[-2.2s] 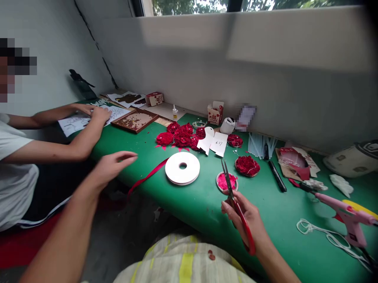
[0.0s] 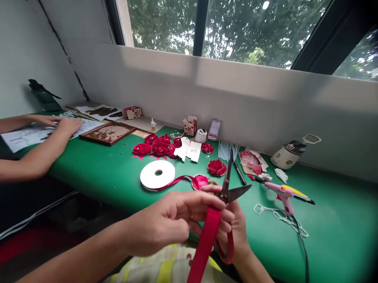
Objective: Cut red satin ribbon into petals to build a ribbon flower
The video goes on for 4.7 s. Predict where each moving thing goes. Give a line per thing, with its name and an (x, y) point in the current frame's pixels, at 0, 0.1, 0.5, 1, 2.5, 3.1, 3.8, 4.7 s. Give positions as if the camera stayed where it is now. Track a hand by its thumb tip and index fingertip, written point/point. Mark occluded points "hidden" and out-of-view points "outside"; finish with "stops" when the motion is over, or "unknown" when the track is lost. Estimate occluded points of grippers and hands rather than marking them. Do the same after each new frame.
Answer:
red-handled scissors: hidden (222, 199) (192, 229) (227, 202) (220, 197) (220, 200) (221, 191) (226, 201)
red satin ribbon: (207, 236) (213, 241) (165, 194) (203, 204) (191, 188) stops
left hand: (203, 241)/(234, 213) (209, 234)/(232, 206) (154, 163)/(156, 167) (205, 212)/(203, 223) (202, 178)/(205, 185) (203, 177)/(203, 185) (197, 184)/(201, 188) (200, 178)/(201, 186)

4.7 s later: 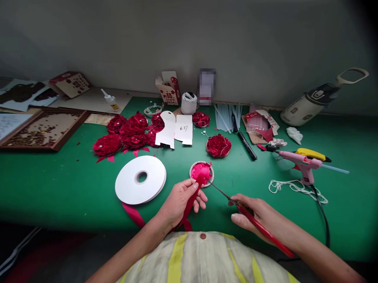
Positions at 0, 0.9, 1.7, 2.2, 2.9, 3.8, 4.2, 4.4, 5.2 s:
red-handled scissors: (243, 209) (232, 202) (218, 177) (242, 207) (230, 202) (222, 191) (216, 182) (221, 181) (233, 204)
red satin ribbon: (191, 200) (192, 198) (195, 205) (194, 196) (193, 193) (199, 210) (195, 206) (194, 201) (193, 197)
left hand: (200, 182)/(203, 191) (201, 181)/(204, 189) (207, 196)/(211, 201) (200, 182)/(204, 190) (202, 181)/(204, 189) (209, 201)/(214, 199) (204, 197)/(205, 203) (203, 189)/(204, 195) (205, 182)/(206, 189)
right hand: (231, 214)/(230, 208) (221, 206)/(226, 207) (208, 186)/(207, 171) (228, 210)/(228, 206) (219, 209)/(225, 210) (212, 201)/(209, 184) (206, 188)/(205, 175) (213, 189)/(214, 179) (223, 214)/(223, 206)

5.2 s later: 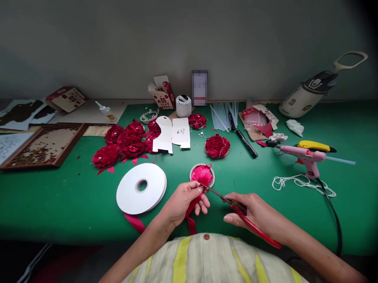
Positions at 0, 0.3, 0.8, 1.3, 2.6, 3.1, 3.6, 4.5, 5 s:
red-handled scissors: (235, 207) (236, 206) (227, 191) (218, 185) (235, 205) (237, 199) (219, 187) (235, 209) (235, 207)
red satin ribbon: (194, 203) (194, 201) (197, 207) (196, 211) (194, 200) (187, 203) (199, 213) (196, 203) (197, 203)
left hand: (204, 187)/(206, 193) (205, 187)/(207, 193) (204, 193)/(210, 188) (203, 198)/(207, 206) (204, 184)/(206, 193) (195, 190)/(200, 195) (208, 203)/(214, 199) (203, 189)/(207, 197) (205, 189)/(208, 195)
right hand: (225, 219)/(225, 209) (224, 215)/(227, 209) (220, 202)/(217, 189) (208, 190)/(208, 176) (225, 215)/(227, 209) (226, 203)/(226, 199) (209, 196)/(207, 180) (223, 218)/(226, 213) (225, 216)/(227, 212)

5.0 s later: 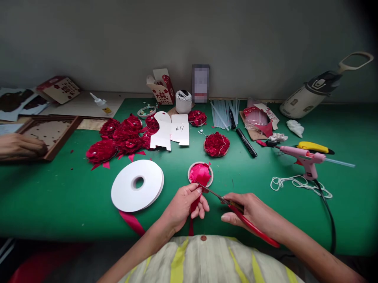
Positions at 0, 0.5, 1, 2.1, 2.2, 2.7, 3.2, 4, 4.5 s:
red-handled scissors: (233, 207) (233, 203) (239, 198) (249, 221) (251, 220) (232, 196) (234, 210) (231, 200) (230, 201)
red satin ribbon: (195, 202) (194, 201) (171, 210) (195, 249) (200, 265) (195, 215) (192, 199) (195, 193) (194, 194)
left hand: (203, 188)/(206, 195) (202, 187)/(206, 194) (176, 195)/(184, 190) (203, 278)/(208, 269) outside (200, 205)/(207, 209) (200, 185)/(205, 192) (203, 180)/(204, 188) (203, 180)/(203, 189)
right hand: (223, 217)/(225, 211) (222, 210)/(225, 206) (227, 204)/(224, 194) (225, 235)/(229, 202) (224, 238)/(229, 203) (219, 200)/(219, 187) (223, 218)/(226, 212) (221, 207)/(226, 206) (220, 208)/(224, 208)

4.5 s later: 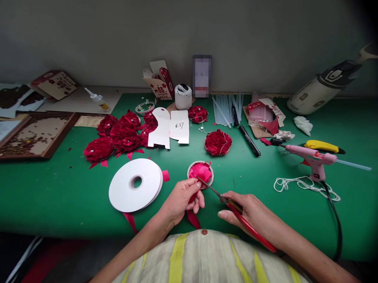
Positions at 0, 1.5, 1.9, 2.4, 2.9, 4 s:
red-handled scissors: (231, 204) (214, 189) (215, 181) (241, 216) (233, 211) (222, 199)
red satin ribbon: (193, 197) (196, 216) (195, 206) (195, 201) (195, 202) (201, 223)
left hand: (202, 182)/(203, 191) (206, 200)/(211, 206) (201, 195)/(205, 202) (202, 188)/(204, 198) (203, 187)/(204, 198) (210, 218)/(215, 211)
right hand: (220, 213)/(224, 210) (208, 198)/(205, 182) (208, 186)/(207, 172) (230, 230)/(231, 214) (222, 221)/(227, 217) (210, 208)/(208, 190)

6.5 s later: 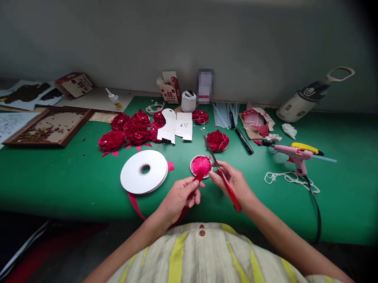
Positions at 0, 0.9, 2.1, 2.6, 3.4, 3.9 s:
red-handled scissors: (221, 173) (226, 192) (216, 178) (219, 171) (228, 196) (227, 196)
red satin ribbon: (194, 187) (194, 183) (201, 198) (201, 189) (198, 175) (195, 176)
left hand: (199, 180)/(205, 187) (202, 172)/(202, 180) (210, 184)/(212, 187) (203, 186)/(205, 189) (199, 172)/(201, 174) (202, 175)/(204, 180)
right hand: (211, 176)/(212, 169) (217, 199)/(219, 196) (210, 184)/(207, 172) (210, 176)/(209, 164) (219, 202)/(220, 199) (216, 201)/(219, 199)

